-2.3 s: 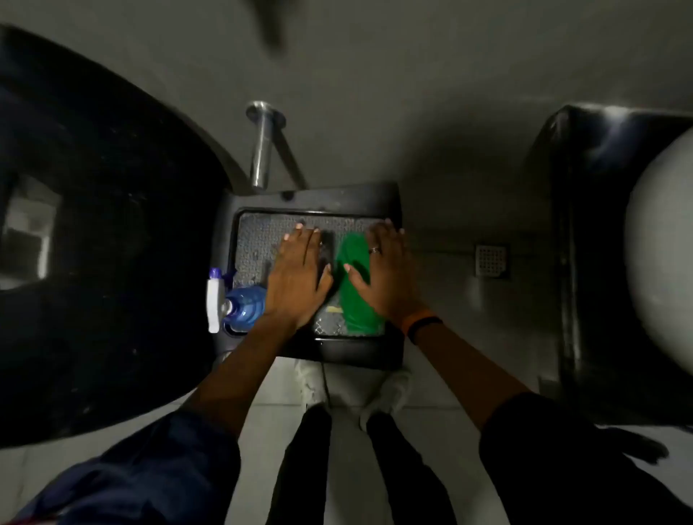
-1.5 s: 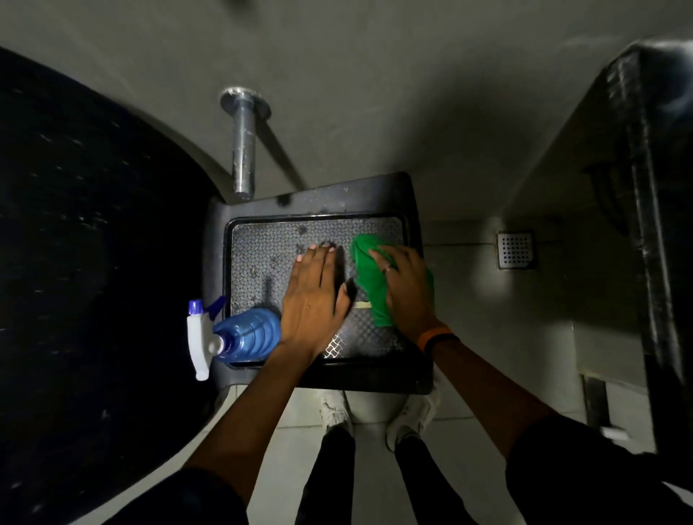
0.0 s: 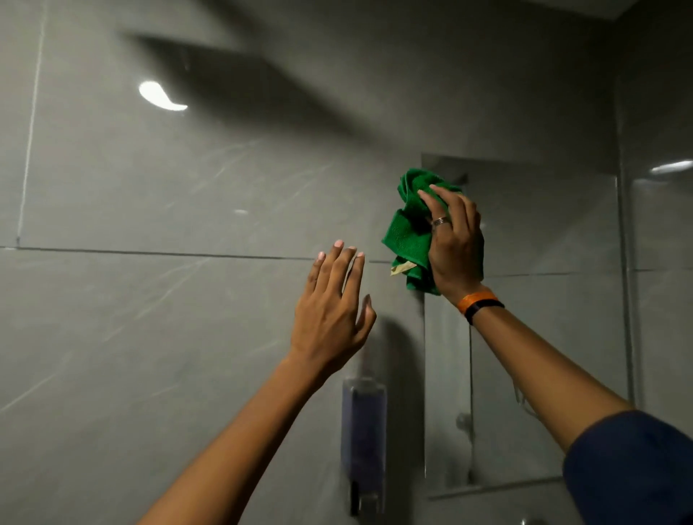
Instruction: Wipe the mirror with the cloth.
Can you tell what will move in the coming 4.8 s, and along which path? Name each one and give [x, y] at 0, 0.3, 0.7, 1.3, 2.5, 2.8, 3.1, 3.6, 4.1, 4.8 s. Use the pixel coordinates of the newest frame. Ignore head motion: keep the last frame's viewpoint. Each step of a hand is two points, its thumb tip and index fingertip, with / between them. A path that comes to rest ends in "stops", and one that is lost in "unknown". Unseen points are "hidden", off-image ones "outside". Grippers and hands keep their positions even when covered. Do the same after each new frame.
green cloth: [422, 231] [428, 210] [441, 212] [499, 198] [583, 234] [580, 281] [586, 325] [595, 403] [574, 454] [467, 465]
left hand: [366, 293]/[354, 253] [378, 281]/[366, 246] [406, 246]/[391, 215] [411, 240]/[399, 202] [422, 270]/[404, 231] [423, 301]/[406, 259] [422, 311]/[407, 269] [422, 317]/[409, 273] [418, 317]/[411, 275] [414, 321]/[411, 277]
right hand: [439, 210]/[433, 184] [421, 185]/[422, 172] [417, 195]/[427, 160] [487, 179]/[499, 149] [589, 214]/[611, 199] [586, 263]/[608, 248] [591, 307]/[615, 292] [559, 411]/[624, 383] [556, 449]/[612, 434] [459, 453]/[501, 434]

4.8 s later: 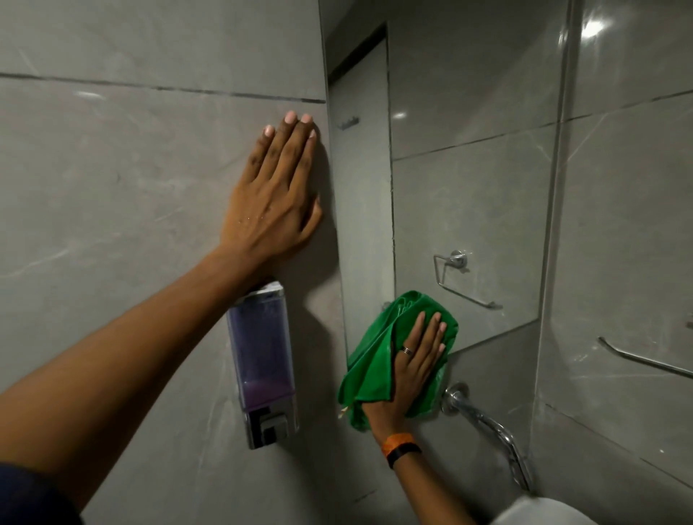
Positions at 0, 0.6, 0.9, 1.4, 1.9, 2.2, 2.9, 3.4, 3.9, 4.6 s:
green cloth: [394, 357] [374, 242] [367, 119] outside outside [358, 40] [363, 254] [367, 339] [367, 381] [351, 421]
left hand: [319, 192]/[307, 123] [290, 173]/[272, 112] [278, 160]/[263, 99] [249, 82]/[219, 13] [171, 63]/outside [231, 139]/[211, 72] [210, 230]/[201, 167] [201, 332]/[180, 279] [214, 433]/[188, 383] [209, 463]/[180, 408]
right hand: [385, 345]/[429, 317] [348, 209]/[401, 179] [340, 74]/[396, 41] outside outside [332, 38]/[348, 9] [339, 256]/[351, 226] [349, 347]/[364, 326] [354, 389]/[369, 376] [349, 428]/[350, 414]

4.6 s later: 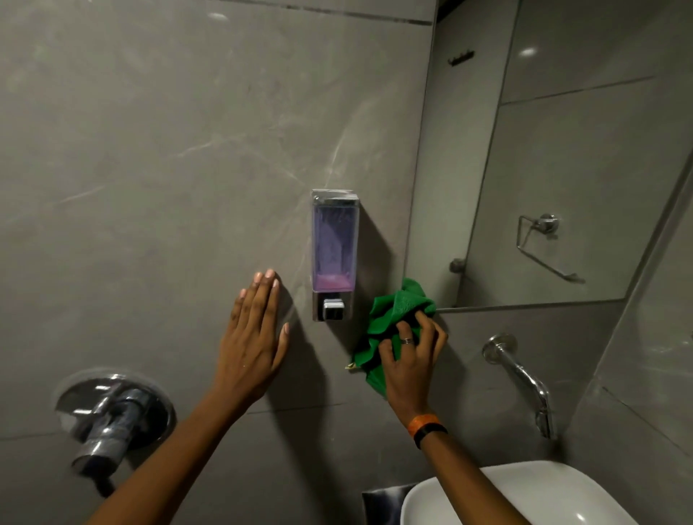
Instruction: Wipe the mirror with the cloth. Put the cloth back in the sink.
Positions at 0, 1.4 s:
green cloth: [394, 333] outside
left hand: [283, 325]/[268, 281] outside
right hand: [391, 338]/[395, 328] outside

